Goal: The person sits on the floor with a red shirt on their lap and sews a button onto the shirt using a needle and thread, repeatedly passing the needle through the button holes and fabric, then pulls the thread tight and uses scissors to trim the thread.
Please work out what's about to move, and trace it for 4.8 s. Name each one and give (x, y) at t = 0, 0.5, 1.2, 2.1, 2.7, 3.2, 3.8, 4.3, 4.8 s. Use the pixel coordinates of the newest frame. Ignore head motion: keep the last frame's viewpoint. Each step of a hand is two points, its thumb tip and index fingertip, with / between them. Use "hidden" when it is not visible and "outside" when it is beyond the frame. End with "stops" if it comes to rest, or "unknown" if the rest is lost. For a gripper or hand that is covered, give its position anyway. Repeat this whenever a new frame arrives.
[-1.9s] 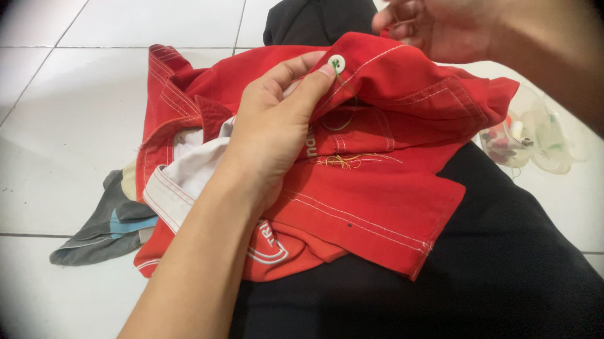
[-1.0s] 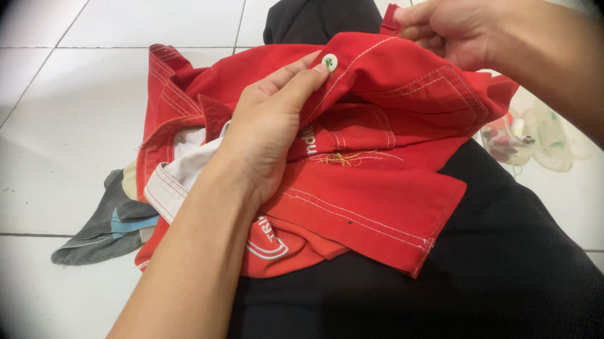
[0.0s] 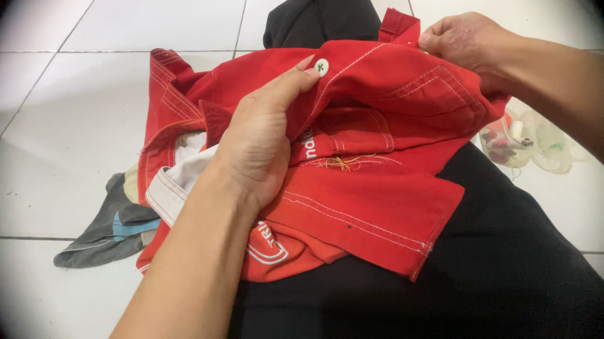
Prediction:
white button: (322, 67) (328, 68) (342, 72) (342, 61) (352, 65) (345, 65) (347, 68) stops
left hand: (310, 66)/(331, 59) (327, 77)/(328, 68) (329, 75)/(323, 82) (339, 69)/(328, 59) (343, 73)/(340, 59) (340, 75)/(337, 55) (341, 74)/(339, 61) stops
right hand: (422, 37)/(417, 52) (436, 18)/(432, 33) (356, 50)/(343, 71) (373, 67)/(351, 74) (381, 67)/(359, 73) (372, 69)/(356, 77) (374, 67)/(352, 74) (368, 73)/(347, 80) (366, 79)/(341, 75)

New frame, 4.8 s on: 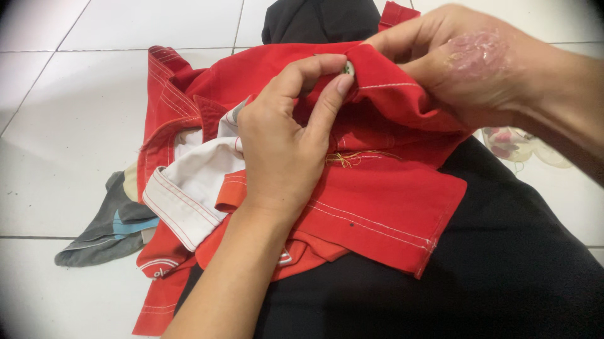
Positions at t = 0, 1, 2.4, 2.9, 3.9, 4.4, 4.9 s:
white button: (349, 69) (347, 78) (349, 77) (349, 67) (356, 95) (355, 83) (353, 72)
left hand: (345, 78)/(341, 61) (346, 88)/(339, 68) (352, 87)/(343, 67) (352, 75)/(339, 59) (348, 100)/(345, 84) (354, 89)/(346, 96) (355, 84)/(344, 59)
right hand: (369, 77)/(343, 72) (381, 70)/(368, 82) (391, 67)/(372, 72) (397, 64)/(369, 67) (383, 80)/(377, 80) (383, 64)/(366, 77) (386, 78)/(364, 79)

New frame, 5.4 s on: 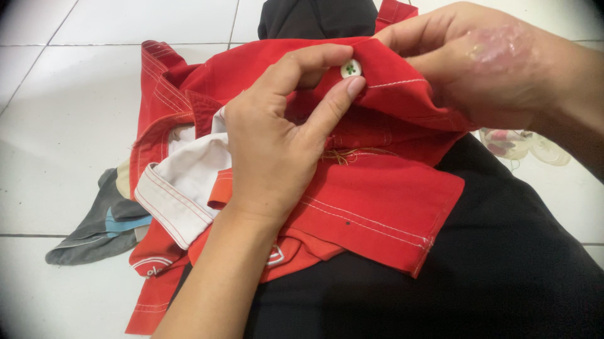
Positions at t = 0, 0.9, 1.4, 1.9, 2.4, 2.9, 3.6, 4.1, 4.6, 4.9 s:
white button: (351, 69) (358, 70) (363, 64) (365, 59) (363, 63) (353, 72) (352, 77) (347, 75) (329, 58) (322, 55)
needle with green thread: hidden hidden hidden hidden hidden (358, 60) (353, 61) (395, 64) (440, 66) (468, 68)
left hand: (358, 81)/(347, 56) (362, 84)/(353, 62) (367, 73)/(360, 54) (369, 71)/(365, 44) (366, 76)/(362, 49) (356, 84)/(351, 59) (348, 86)/(336, 60) (345, 84)/(335, 65) (326, 65)/(315, 46) (320, 62)/(312, 49)
right hand: (383, 68)/(354, 74) (387, 87)/(353, 81) (392, 83)/(355, 79) (383, 79)/(359, 84) (388, 63)/(364, 45) (375, 77)/(380, 67) (363, 51)/(371, 38) outside/(450, 2) outside (474, 57)/(465, 71)

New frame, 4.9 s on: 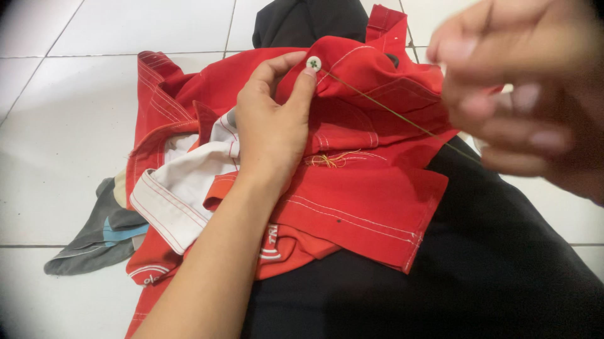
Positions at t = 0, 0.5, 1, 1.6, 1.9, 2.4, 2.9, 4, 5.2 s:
needle with green thread: (444, 71) (434, 138) (444, 112) (459, 96) (393, 63) (307, 64) (318, 73) (318, 64) hidden
left hand: (311, 70)/(304, 59) (309, 63)/(299, 52) (307, 65)/(299, 60) (311, 73)/(302, 73) (307, 66)/(302, 70) (305, 68)/(307, 67) stops
right hand: (447, 60)/(442, 74) (434, 134)/(440, 136) (464, 118)/(462, 108) (466, 106)/(463, 101) (408, 78)/(420, 82) (324, 65)/(320, 64) (338, 73)/(333, 72) (332, 69)/(340, 62) (348, 63)/(348, 56)

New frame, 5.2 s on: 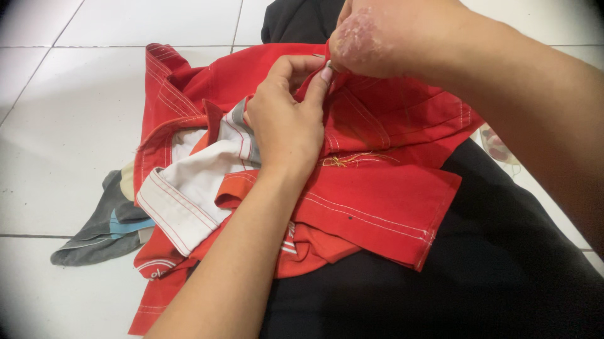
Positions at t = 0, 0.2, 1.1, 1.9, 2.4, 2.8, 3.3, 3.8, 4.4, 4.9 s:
white button: (329, 64) (328, 62) (323, 53) (331, 45) (332, 48) (331, 47) (333, 85) (340, 89) (328, 81) (328, 78)
needle with green thread: hidden hidden (328, 57) hidden hidden hidden hidden hidden hidden (379, 40)
left hand: (325, 71)/(319, 67) (325, 72)/(319, 67) (317, 59)/(309, 54) (325, 49)/(319, 42) (326, 52)/(324, 46) (326, 52)/(323, 47) (330, 85)/(325, 83) (337, 86)/(336, 86) (325, 81)/(327, 78) (323, 80)/(331, 77)
right hand: (358, 59)/(359, 52) (338, 51)/(352, 56) (355, 46)/(357, 48) (349, 36)/(351, 53) (338, 36)/(329, 60) (335, 34)/(328, 63) (335, 72)/(326, 85) (352, 84)/(339, 85) outside (382, 44)/(407, 52)

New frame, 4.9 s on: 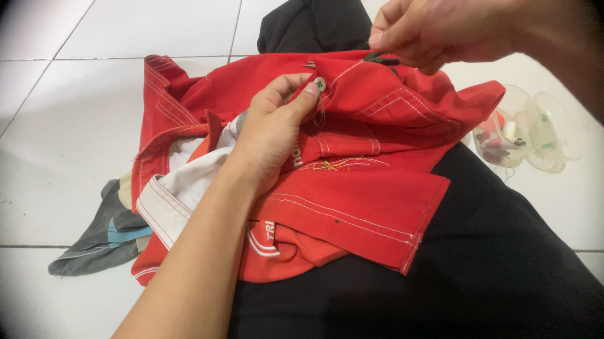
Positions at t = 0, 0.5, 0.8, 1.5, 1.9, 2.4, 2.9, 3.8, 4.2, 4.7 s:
white button: (320, 84) (308, 80) (311, 77) (316, 76) (310, 71) (324, 76) (329, 72) (329, 68) stops
needle with green thread: (369, 47) (363, 21) (360, 5) (378, 25) hidden hidden hidden hidden hidden hidden
left hand: (315, 86)/(324, 82) (304, 81)/(310, 75) (307, 79)/(310, 73) (307, 78)/(312, 67) (310, 77)/(316, 65) (324, 79)/(315, 71) (325, 74)/(314, 74) (328, 74)/(319, 56) (327, 74)/(321, 60) (330, 75)/(323, 60)
right hand: (372, 50)/(396, 57) outside/(431, 20) outside (388, 18)/(386, 20) (384, 28)/(394, 34) (343, 55)/(324, 63) (362, 65)/(352, 77) (354, 71)/(336, 77) (363, 75)/(336, 79) (366, 79)/(346, 76)

